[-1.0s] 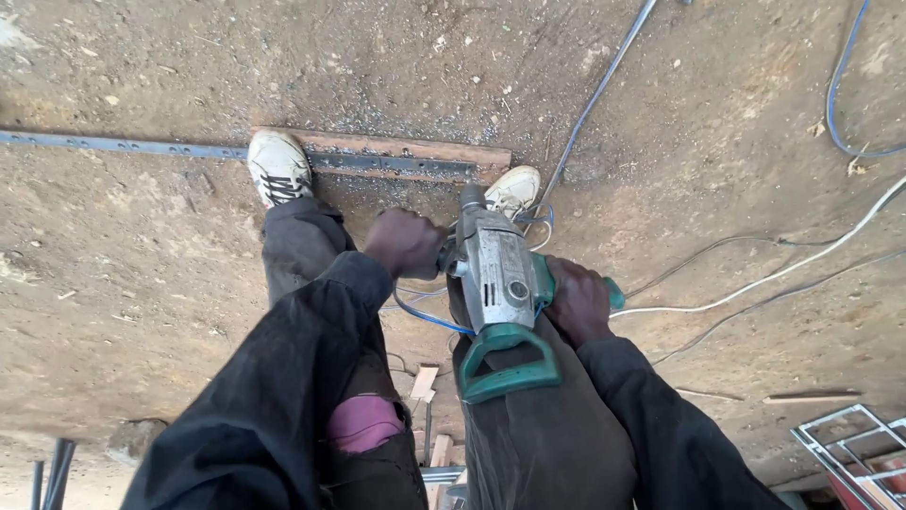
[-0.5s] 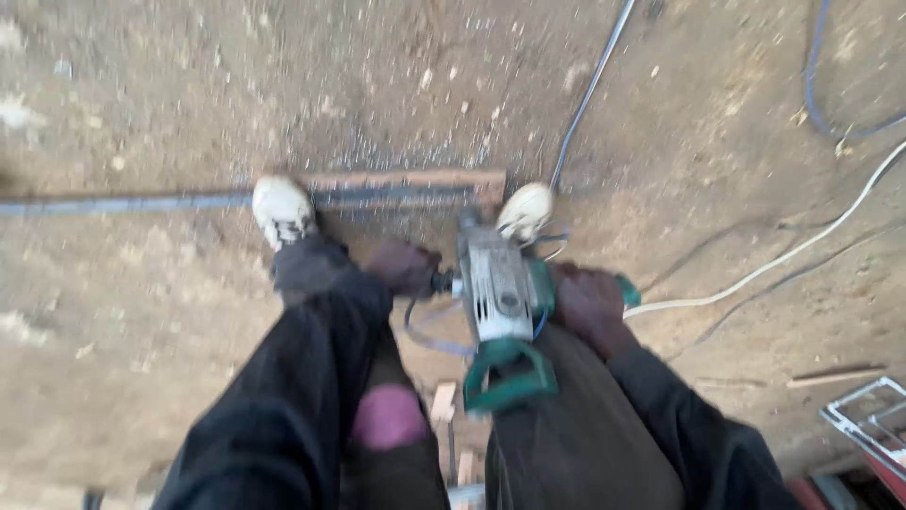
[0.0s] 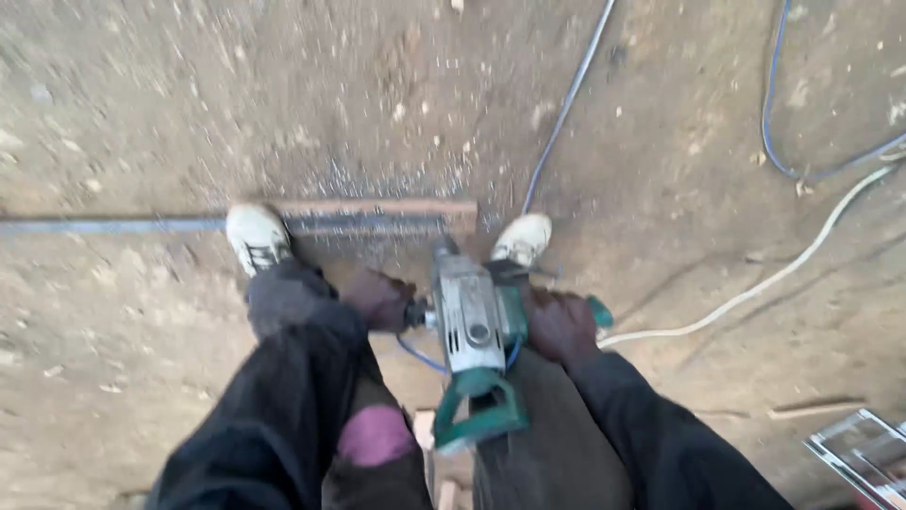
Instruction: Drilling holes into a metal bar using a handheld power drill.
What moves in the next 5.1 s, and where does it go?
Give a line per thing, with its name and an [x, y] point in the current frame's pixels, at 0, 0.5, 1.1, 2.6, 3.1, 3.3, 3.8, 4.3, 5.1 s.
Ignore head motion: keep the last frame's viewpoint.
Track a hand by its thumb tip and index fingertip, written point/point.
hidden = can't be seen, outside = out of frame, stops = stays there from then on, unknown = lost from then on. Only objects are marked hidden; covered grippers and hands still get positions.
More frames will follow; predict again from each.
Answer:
right hand: [526, 306]/[532, 312] [523, 305]/[529, 297] [524, 304]/[530, 293] [522, 305]/[526, 291] [520, 298]/[526, 293] [521, 300]/[527, 292] [523, 300]/[532, 295] [518, 300]/[527, 298] [515, 304]/[522, 298]

